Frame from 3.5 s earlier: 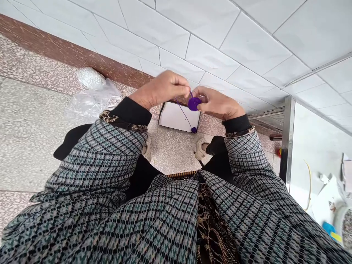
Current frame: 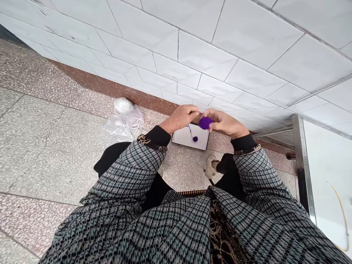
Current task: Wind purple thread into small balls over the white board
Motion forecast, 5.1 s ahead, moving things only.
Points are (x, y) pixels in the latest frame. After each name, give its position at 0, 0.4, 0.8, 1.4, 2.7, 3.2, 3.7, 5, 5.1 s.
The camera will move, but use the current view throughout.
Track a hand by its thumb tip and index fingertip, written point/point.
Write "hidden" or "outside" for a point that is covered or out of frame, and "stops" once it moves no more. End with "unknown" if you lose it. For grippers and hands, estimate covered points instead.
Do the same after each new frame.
large purple yarn ball: (206, 122) (208, 119) (216, 99) (246, 80) hidden (230, 78) (238, 70) (230, 82) (212, 100)
small purple yarn ball: (195, 139) (193, 139) (190, 138) (188, 142) (183, 153) (188, 142) (188, 140) (184, 140) (184, 139)
left hand: (199, 115)/(197, 120) (203, 123)/(200, 128) (200, 119)/(198, 124) (201, 110)/(200, 111) (253, 51)/(252, 67) (203, 100)/(202, 104) (208, 110)/(200, 112) (206, 108)/(205, 113) (205, 111)/(203, 115)
right hand: (206, 126)/(205, 117) (203, 123)/(204, 116) (218, 100)/(216, 95) (247, 86)/(241, 73) (263, 66)/(263, 82) (226, 86)/(219, 77) (230, 82)/(228, 74) (222, 87)/(226, 81) (209, 103)/(212, 96)

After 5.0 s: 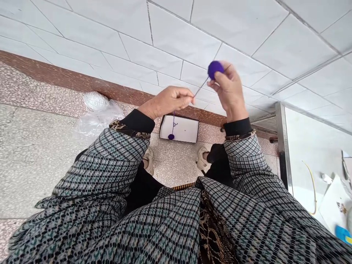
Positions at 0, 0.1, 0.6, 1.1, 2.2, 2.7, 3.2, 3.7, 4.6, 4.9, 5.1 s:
large purple yarn ball: (215, 70) (198, 91) (192, 108) (234, 67) (197, 91) (213, 108) (223, 89) (194, 113) (191, 115) (193, 102) (211, 107)
small purple yarn ball: (171, 136) (171, 136) (161, 135) stops
left hand: (192, 100)/(191, 106) (191, 103)/(189, 109) (187, 106)/(184, 110) (192, 105)/(194, 106) (190, 109)/(190, 114) (187, 99)/(185, 102) (184, 93)/(181, 98) (188, 103)/(183, 109) (179, 99)/(178, 105) (188, 113)/(186, 117) (184, 106)/(181, 111)
right hand: (207, 77)/(211, 69) (195, 94)/(197, 86) (193, 107)/(196, 96) (233, 75)/(224, 58) (191, 96)/(195, 91) (219, 110)/(202, 99) (227, 93)/(216, 80) (197, 115)/(192, 104) (193, 118)/(189, 108) (190, 104)/(191, 96) (207, 109)/(198, 98)

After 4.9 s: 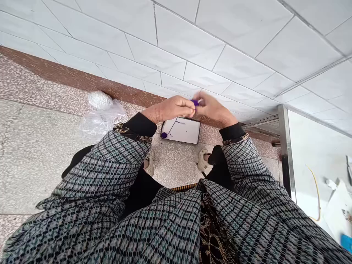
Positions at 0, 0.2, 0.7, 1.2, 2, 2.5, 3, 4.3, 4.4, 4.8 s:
large purple yarn ball: (195, 103) (213, 107) (193, 116) (244, 72) (199, 92) (205, 87) (199, 125) (228, 106) (229, 98) (190, 118)
small purple yarn ball: (164, 135) (164, 135) (164, 135) (164, 135) (172, 124) (180, 120) hidden (183, 140) (183, 140) (186, 142)
left hand: (191, 113)/(188, 118) (186, 107)/(184, 111) (191, 114)/(188, 119) (187, 112)/(179, 114) (191, 119)/(188, 123) (189, 113)/(188, 117) unknown
right hand: (193, 105)/(194, 97) (209, 109)/(200, 98) (194, 117)/(194, 108) (220, 82)/(212, 75) (200, 92)/(201, 89) (202, 90)/(203, 87) (200, 129)/(195, 121) (232, 110)/(218, 98) (232, 100)/(219, 89) (188, 123)/(190, 111)

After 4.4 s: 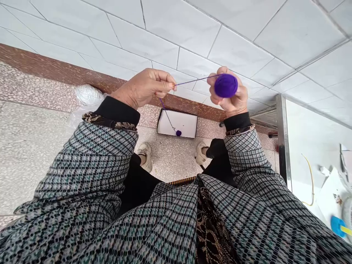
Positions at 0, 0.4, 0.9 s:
large purple yarn ball: (225, 86) (185, 109) (185, 105)
small purple yarn ball: (178, 133) (181, 134) (190, 136)
left hand: (177, 89)/(177, 94) (181, 100)/(180, 104) (178, 96)/(173, 99)
right hand: (229, 88)/(215, 77) (184, 115)/(185, 102) (185, 110)/(184, 95)

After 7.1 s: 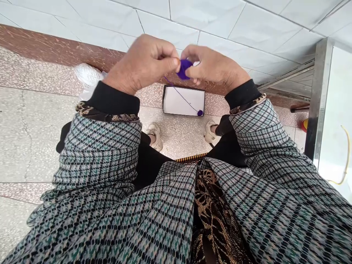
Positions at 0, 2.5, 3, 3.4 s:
large purple yarn ball: (184, 70) (185, 74) (195, 70) (217, 41)
left hand: (184, 69)/(176, 74) (178, 54)/(169, 64) (193, 75)/(183, 81) (198, 77)/(192, 86)
right hand: (186, 74)/(181, 62) (185, 73)/(180, 65) (191, 69)/(193, 62) (211, 26)/(208, 32)

